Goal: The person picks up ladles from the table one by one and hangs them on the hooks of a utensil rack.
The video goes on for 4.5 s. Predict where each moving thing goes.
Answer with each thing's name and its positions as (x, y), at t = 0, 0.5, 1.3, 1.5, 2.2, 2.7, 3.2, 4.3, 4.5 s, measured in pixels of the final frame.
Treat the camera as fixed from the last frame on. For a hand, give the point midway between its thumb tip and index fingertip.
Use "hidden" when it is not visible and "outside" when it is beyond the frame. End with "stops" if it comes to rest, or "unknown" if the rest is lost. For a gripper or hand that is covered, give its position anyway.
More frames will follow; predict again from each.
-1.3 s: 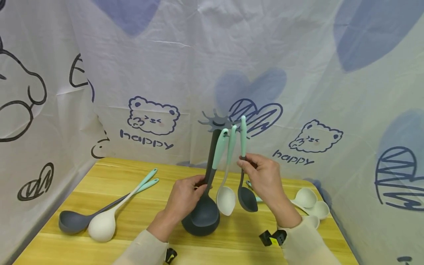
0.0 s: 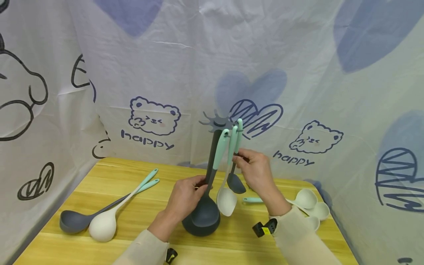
dark ladle with mint handle: (235, 158) (233, 160) (232, 160) (233, 159) (234, 167) stops
left hand: (209, 181) (209, 181) (211, 179) (212, 173) (213, 168) (213, 167) (211, 171) (210, 170) (210, 173)
right hand: (230, 154) (229, 156) (229, 158) (230, 158) (231, 161) (233, 162) (237, 163) (237, 167) (236, 167)

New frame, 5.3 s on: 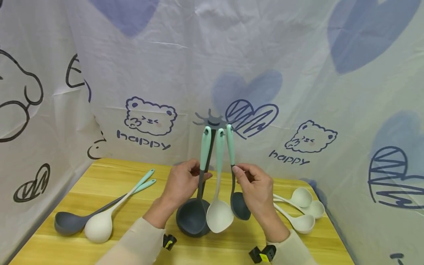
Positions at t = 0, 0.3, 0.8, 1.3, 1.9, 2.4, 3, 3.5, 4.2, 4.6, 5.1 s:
dark ladle with mint handle: (233, 173) (234, 175) (231, 183) (223, 180) (213, 173) stops
left hand: (206, 173) (206, 173) (206, 174) (207, 172) (200, 160) (207, 166) stops
right hand: (232, 166) (232, 166) (226, 173) (221, 177) (219, 177) (223, 178) (250, 177) (265, 180) (273, 188) (274, 193) (275, 195)

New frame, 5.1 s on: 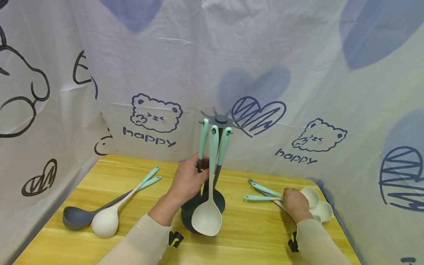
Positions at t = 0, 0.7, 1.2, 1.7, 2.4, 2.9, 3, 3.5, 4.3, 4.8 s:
white ladle with mint handle: (288, 197) (289, 198) (293, 183) (278, 172) (261, 169) (255, 173) (253, 176) (250, 180) (245, 178) (240, 176)
right hand: (281, 194) (281, 195) (284, 180) (270, 166) (253, 165) (247, 167) (245, 169) (242, 173) (238, 170) (234, 169)

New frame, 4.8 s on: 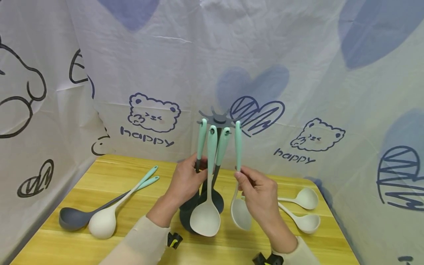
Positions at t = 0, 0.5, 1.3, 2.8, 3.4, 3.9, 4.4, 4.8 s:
white ladle with mint handle: (239, 176) (233, 173) (231, 166) stops
right hand: (232, 169) (228, 167) (227, 162) (260, 178) (265, 189) (267, 194) stops

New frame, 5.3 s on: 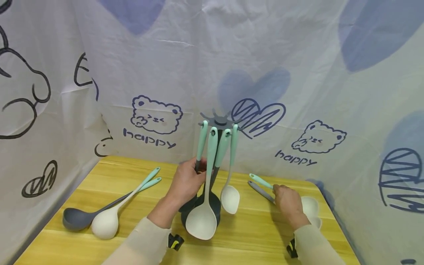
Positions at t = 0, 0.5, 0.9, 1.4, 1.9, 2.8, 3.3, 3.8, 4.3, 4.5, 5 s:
white ladle with mint handle: (284, 193) (277, 182) (264, 174) (256, 162) (248, 160) (242, 162) (239, 158) (236, 160) (235, 161) (236, 161) (240, 169)
right hand: (271, 189) (264, 175) (255, 166) (247, 157) (241, 156) (235, 157) (232, 155) (229, 157) (229, 158) (232, 157) (242, 162)

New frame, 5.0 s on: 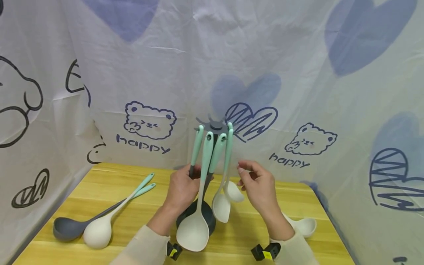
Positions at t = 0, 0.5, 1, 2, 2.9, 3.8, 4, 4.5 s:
white ladle with gray handle: (285, 216) (285, 216) (285, 216) (285, 216) (278, 210) (279, 206) (276, 202) (268, 182)
left hand: (208, 173) (206, 175) (210, 175) (206, 168) (206, 170) (196, 163) (191, 162) (200, 170)
right hand: (236, 165) (242, 167) (246, 168) (257, 176) (267, 201) (267, 199) (265, 193) (261, 177)

